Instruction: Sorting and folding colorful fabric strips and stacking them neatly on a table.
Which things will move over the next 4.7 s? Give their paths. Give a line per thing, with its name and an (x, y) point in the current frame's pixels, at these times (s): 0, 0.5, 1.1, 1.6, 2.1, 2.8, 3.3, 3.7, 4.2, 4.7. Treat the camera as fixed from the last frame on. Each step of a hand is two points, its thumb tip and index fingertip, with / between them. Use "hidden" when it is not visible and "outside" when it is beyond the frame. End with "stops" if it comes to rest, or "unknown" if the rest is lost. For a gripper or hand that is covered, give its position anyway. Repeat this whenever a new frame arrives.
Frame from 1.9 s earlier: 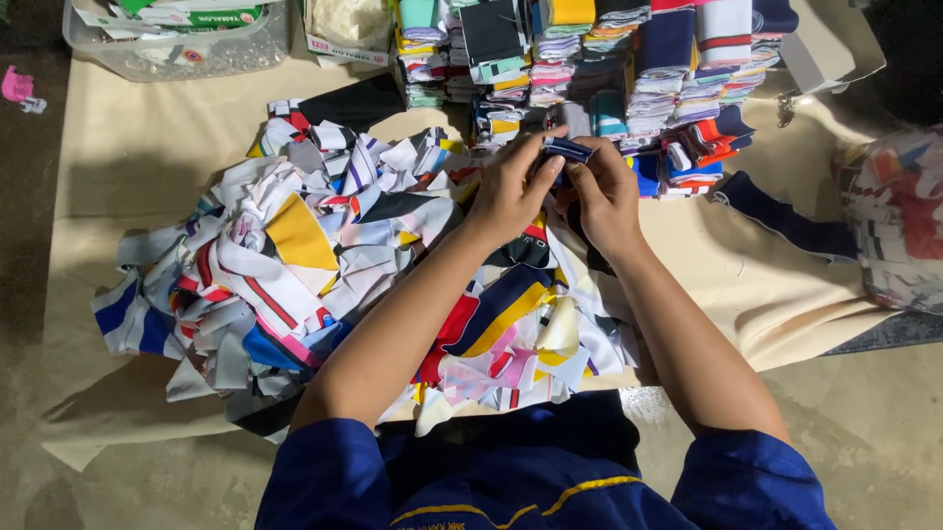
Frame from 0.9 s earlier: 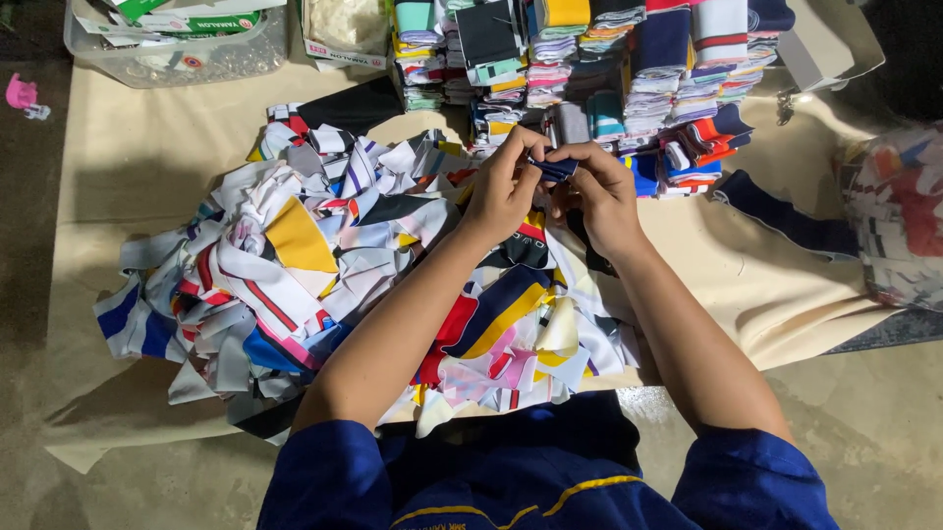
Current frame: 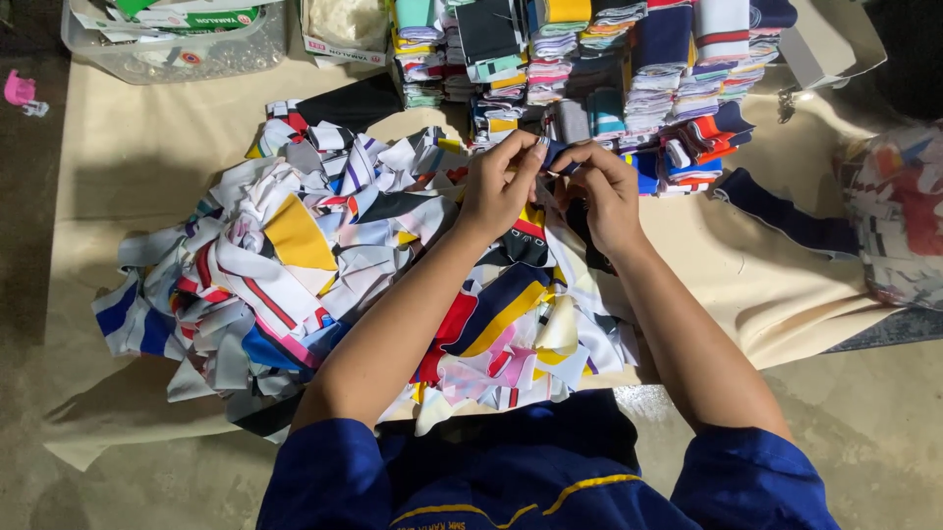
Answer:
folded navy fabric strip: (557, 156) (552, 154) (559, 152) (550, 157) (605, 114) stops
left hand: (539, 148)/(547, 161) (544, 146)/(550, 142) (542, 149)/(552, 113) (537, 143)/(541, 159) (536, 139)/(543, 142) (538, 139)/(549, 151) (537, 138)/(547, 153) (538, 138)/(547, 155) (552, 150)/(555, 172) (556, 158)/(554, 182)
right hand: (575, 171)/(558, 167) (566, 155)/(564, 158) (557, 153)/(545, 167) (549, 165)/(543, 189) (603, 130)/(586, 149) (608, 115)/(589, 149) (602, 116)/(582, 152) (601, 124)/(589, 149) (673, 231)/(664, 209) (682, 227)/(656, 214)

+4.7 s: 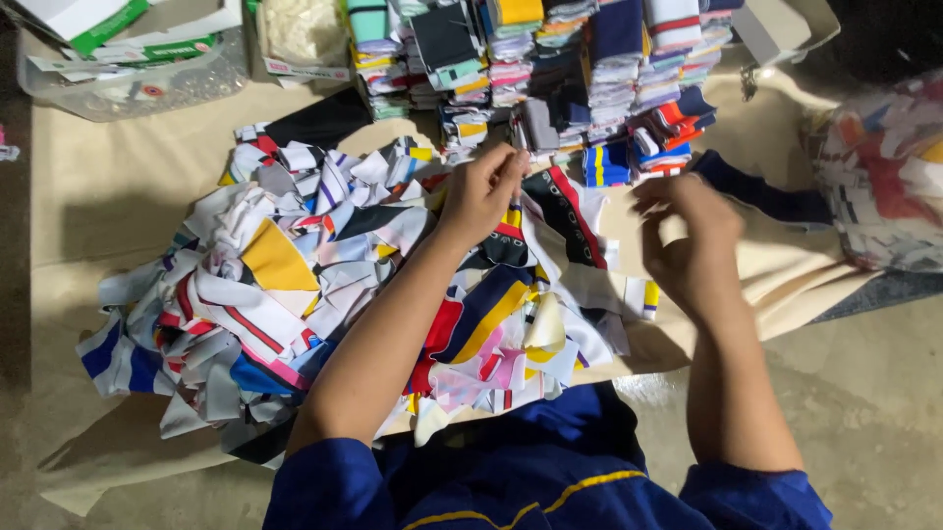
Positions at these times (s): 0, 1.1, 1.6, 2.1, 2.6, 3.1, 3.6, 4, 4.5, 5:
left hand: (525, 156)/(526, 179) (524, 154)/(527, 176) (529, 163)/(534, 174) (526, 160)/(526, 178) (523, 157)/(524, 174) (514, 179)/(508, 182) (518, 186)/(519, 183) (519, 180)/(525, 141) (431, 152)/(438, 155) (318, 290)/(324, 285)
right hand: (654, 213)/(627, 202) (590, 216)/(577, 163) (628, 247)/(625, 224) (544, 158)/(568, 166) (535, 169)/(533, 164) (523, 185)/(505, 168) (567, 159)/(548, 103) (538, 146)/(535, 121) (535, 160)/(525, 133) (475, 211)/(476, 188)

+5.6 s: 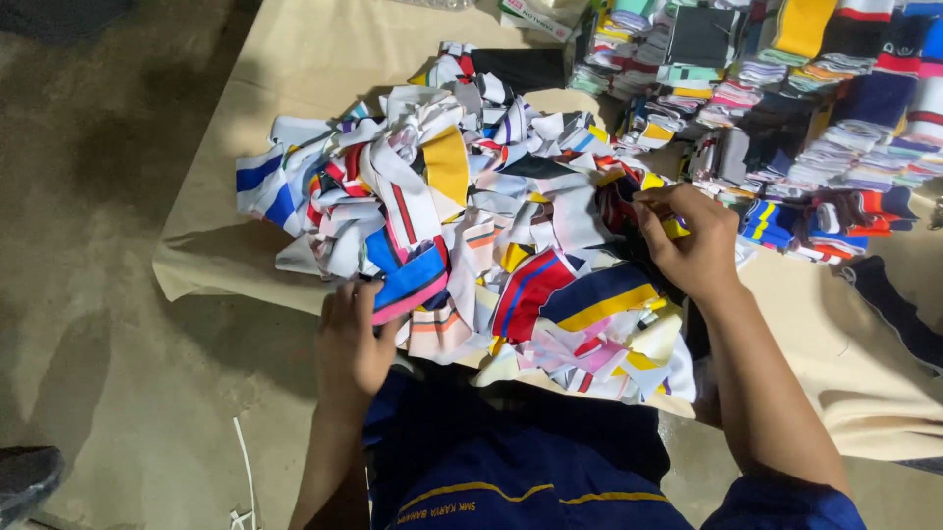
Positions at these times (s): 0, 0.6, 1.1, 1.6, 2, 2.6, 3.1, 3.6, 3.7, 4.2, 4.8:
blue and pink fabric strip: (408, 280) (547, 255) (550, 192) (634, 163) (690, 152) (609, 202) (630, 174) (623, 155) (615, 148) (605, 183) (633, 193)
left hand: (400, 306)/(382, 288) (549, 267)/(560, 237) (689, 218)/(682, 223) (603, 153)/(634, 190) (590, 144)/(607, 160) (601, 159)/(600, 168) (622, 135)/(586, 204) (579, 109)/(573, 138) (596, 134)/(592, 139) (604, 155)/(610, 155) (612, 195)/(605, 193)
right hand: (640, 206)/(637, 199) (549, 282)/(569, 202) (696, 201)/(675, 206) (758, 183)/(720, 179) (848, 187)/(820, 166) (605, 202)/(604, 185) (643, 182)/(650, 201) (602, 207)/(622, 196) (605, 200)/(625, 179) (615, 207)/(615, 200) (640, 199)/(654, 206)

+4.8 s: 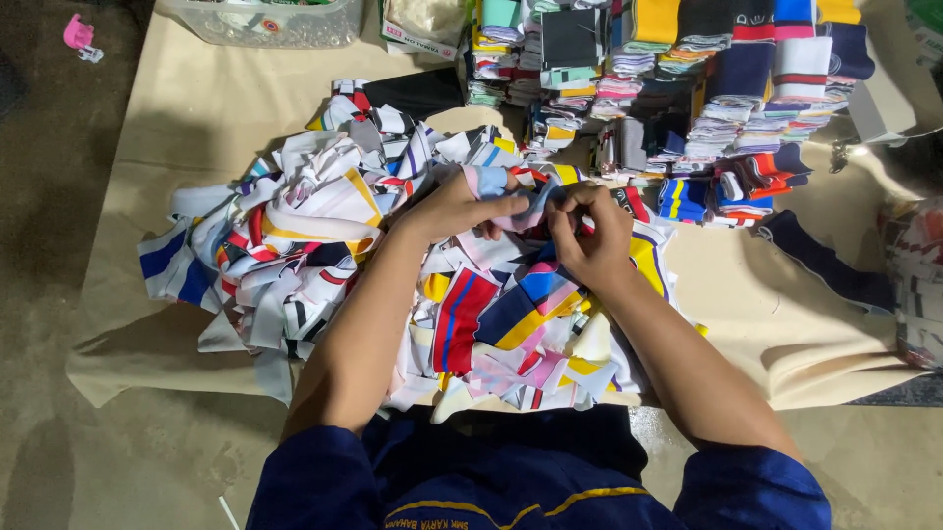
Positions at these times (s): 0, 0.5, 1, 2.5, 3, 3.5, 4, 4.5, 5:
blue and pink fabric strip: (530, 206) (506, 184) (543, 179) (541, 244) (512, 184) (511, 191) (492, 161) (515, 195) (509, 196)
left hand: (525, 204)/(523, 200) (491, 146)/(488, 148) (515, 191)/(513, 170) (503, 196)/(496, 233) (502, 154)/(512, 162) (506, 161)/(504, 127) (494, 163)/(474, 113) (526, 173)/(503, 199) (486, 147)/(477, 174)
right hand: (553, 202)/(567, 207) (538, 198)/(534, 171) (568, 191)/(568, 168) (546, 228)/(514, 212) (523, 222)/(499, 200) (598, 307)/(610, 311) (520, 215)/(517, 196) (515, 212)/(508, 197) (539, 228)/(532, 226)

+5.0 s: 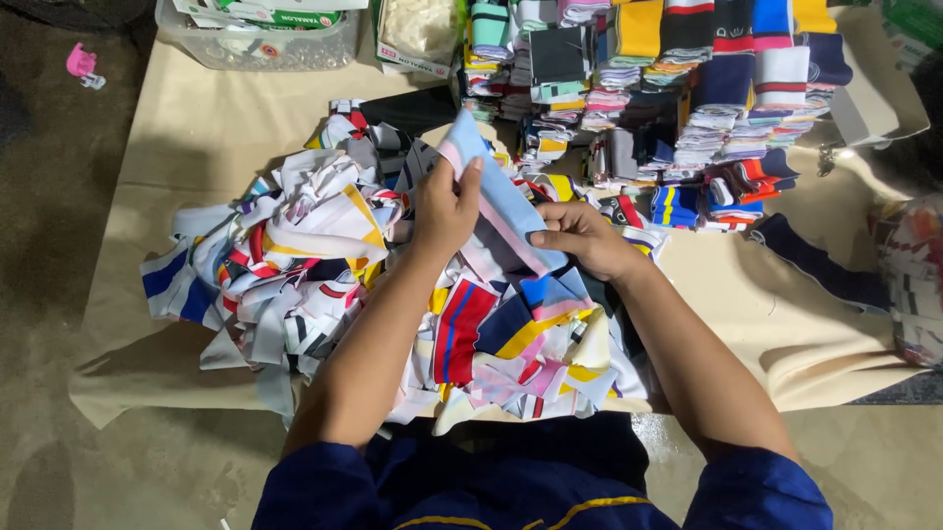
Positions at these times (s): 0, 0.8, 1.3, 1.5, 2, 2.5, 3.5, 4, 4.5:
blue and pink fabric strip: (504, 206) (537, 223) (528, 213) (505, 202) (496, 188) (484, 184) (485, 190) (512, 214) (519, 210)
left hand: (479, 159)/(471, 185) (544, 213)/(507, 220) (517, 171)/(482, 204) (494, 156)/(472, 193) (453, 150)/(461, 147) (429, 135)/(432, 129) (427, 135)/(430, 127) (508, 172)/(484, 188) (522, 206)/(488, 224)
right hand: (534, 236)/(528, 234) (535, 203)/(526, 217) (542, 203)/(555, 178) (515, 225)/(517, 195) (538, 206)/(528, 206) (533, 211)/(534, 195) (548, 185)/(541, 198) (553, 205)/(541, 203) (543, 210)/(540, 206)

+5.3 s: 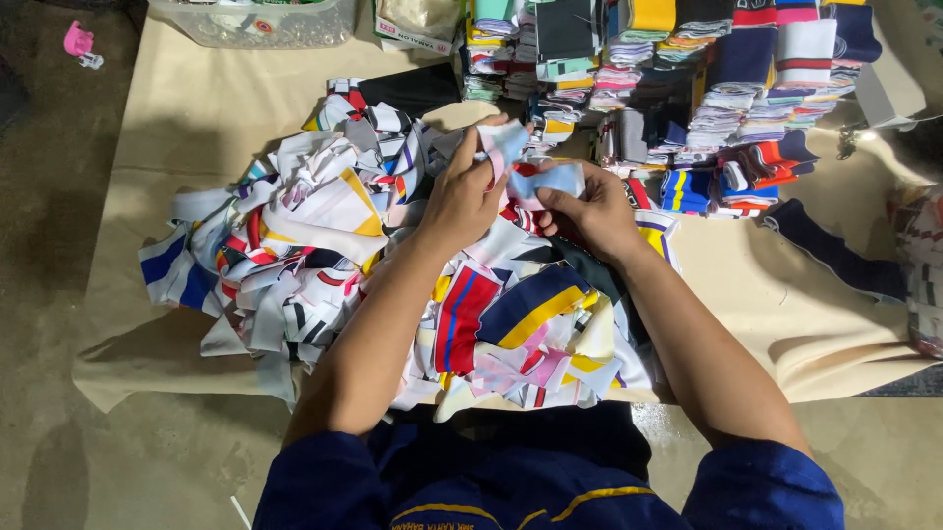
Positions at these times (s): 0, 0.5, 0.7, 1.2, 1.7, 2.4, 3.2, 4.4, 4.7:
blue and pink fabric strip: (530, 174) (545, 181) (545, 182) (546, 191) (529, 196) (523, 192) (526, 196) (577, 174) (581, 172)
left hand: (507, 166)/(512, 157) (537, 196)/(533, 186) (517, 179)/(522, 170) (527, 201)/(565, 166) (531, 186)/(544, 179) (536, 190)/(534, 185) (537, 194)/(535, 182) (512, 183)/(497, 193) (498, 189)/(498, 184)
right hand: (534, 193)/(535, 175) (539, 192)/(544, 195) (530, 197)/(532, 200) (538, 200)/(531, 202) (548, 190)/(541, 189) (551, 182)/(545, 182) (542, 175)/(537, 189) (708, 156)/(688, 162) (716, 149)/(688, 155)

